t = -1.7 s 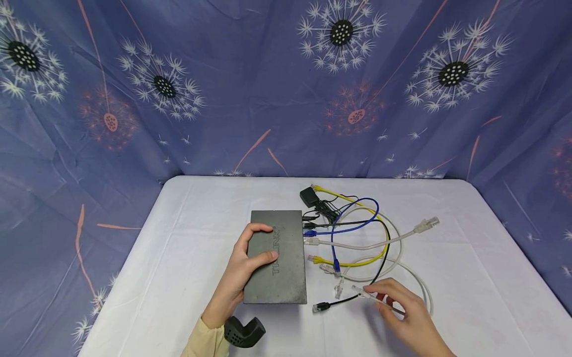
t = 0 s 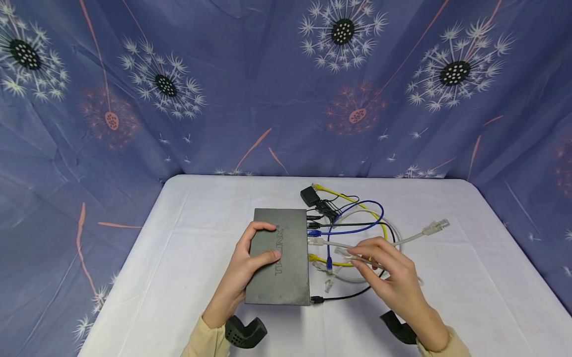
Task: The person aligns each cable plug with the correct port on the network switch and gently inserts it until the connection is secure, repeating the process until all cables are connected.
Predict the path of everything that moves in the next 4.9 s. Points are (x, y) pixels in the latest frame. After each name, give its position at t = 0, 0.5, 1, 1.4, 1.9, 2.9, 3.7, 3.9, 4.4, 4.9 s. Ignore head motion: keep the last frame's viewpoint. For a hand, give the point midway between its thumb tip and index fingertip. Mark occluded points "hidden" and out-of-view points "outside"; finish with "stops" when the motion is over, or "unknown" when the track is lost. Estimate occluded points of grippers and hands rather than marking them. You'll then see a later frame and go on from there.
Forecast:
white ethernet cable: (421, 282) (416, 279) (411, 279) (409, 285) (409, 288) (407, 288) stops
right hand: (358, 258) (350, 256) (341, 255) (335, 254) (334, 254) stops

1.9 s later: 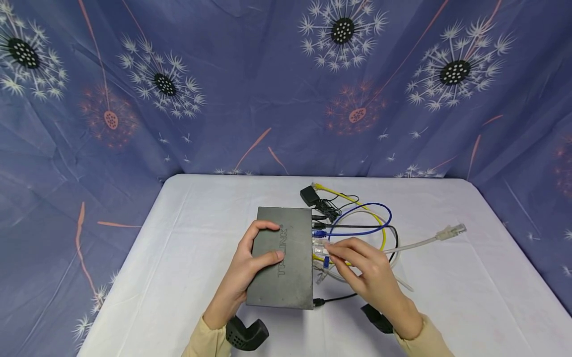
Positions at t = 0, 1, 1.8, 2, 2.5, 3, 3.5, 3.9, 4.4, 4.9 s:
gray network switch: (282, 257) (282, 259) (284, 259) (285, 260) (284, 260) (284, 259) (285, 258) (286, 258) (285, 254) (270, 245)
white ethernet cable: (409, 288) (407, 288) (407, 291) (407, 293) (406, 294) (404, 291) (404, 290) (405, 291) (406, 288) (337, 239)
left hand: (286, 241) (287, 243) (289, 243) (289, 243) (289, 243) (289, 242) (290, 242) (291, 242) (288, 237) (273, 230)
right hand: (334, 253) (332, 259) (334, 258) (334, 258) (332, 258) (331, 257) (332, 255) (331, 254) (331, 249) (353, 243)

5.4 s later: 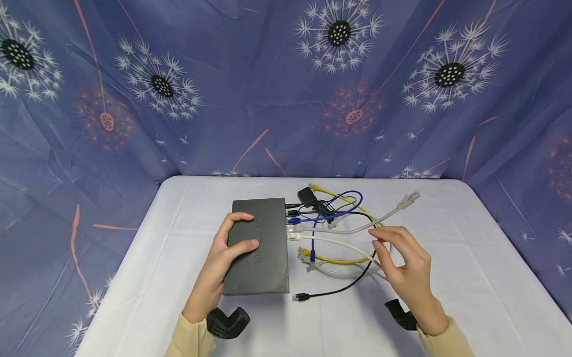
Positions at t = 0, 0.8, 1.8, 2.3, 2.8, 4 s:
gray network switch: (257, 246) (254, 250) (251, 256) stops
left hand: (260, 230) (257, 234) (254, 240) (256, 240) stops
right hand: (380, 237) (397, 235) (389, 243) (385, 238) (387, 239) (386, 233)

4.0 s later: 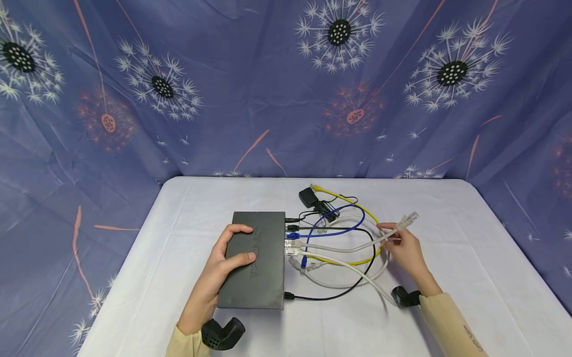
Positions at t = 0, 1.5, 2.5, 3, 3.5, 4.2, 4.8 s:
gray network switch: (255, 260) (249, 255) (253, 254) (266, 253) (273, 254) stops
white ethernet cable: (390, 246) (422, 229) (529, 211) (446, 245) (418, 260) (390, 245) (366, 248)
left hand: (259, 244) (251, 241) (256, 238) (268, 238) (276, 237) stops
right hand: (388, 234) (420, 213) (520, 186) (433, 221) (399, 239) (369, 231) (349, 237)

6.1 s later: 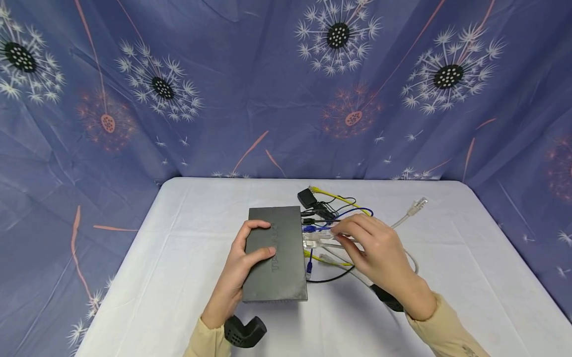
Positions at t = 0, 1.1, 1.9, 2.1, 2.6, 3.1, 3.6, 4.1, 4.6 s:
white ethernet cable: (415, 264) (361, 248) (402, 279) (402, 279) (403, 279) (404, 283) (403, 285) (344, 259) (348, 256)
right hand: (339, 234) (343, 248) (333, 251) (333, 250) (331, 255) (332, 257) (329, 259) (328, 264) (331, 256)

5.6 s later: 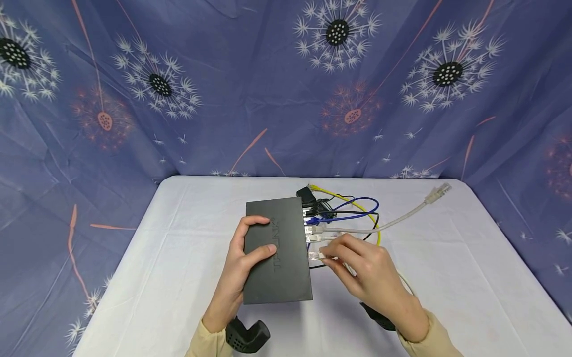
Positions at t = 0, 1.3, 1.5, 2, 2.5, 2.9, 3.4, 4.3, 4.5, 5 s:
gray network switch: (276, 250) (280, 254) (278, 257) (267, 254) (258, 253) (255, 253) (253, 253) (253, 257) stops
white ethernet cable: (407, 284) (408, 295) (410, 301) (372, 267) (402, 326) stops
left hand: (277, 234) (282, 236) (281, 239) (270, 239) (261, 238) (257, 239) (255, 239) stops
right hand: (327, 258) (322, 266) (322, 267) (351, 248) (379, 237) (405, 230) (419, 220) (379, 192) (368, 189) (351, 189)

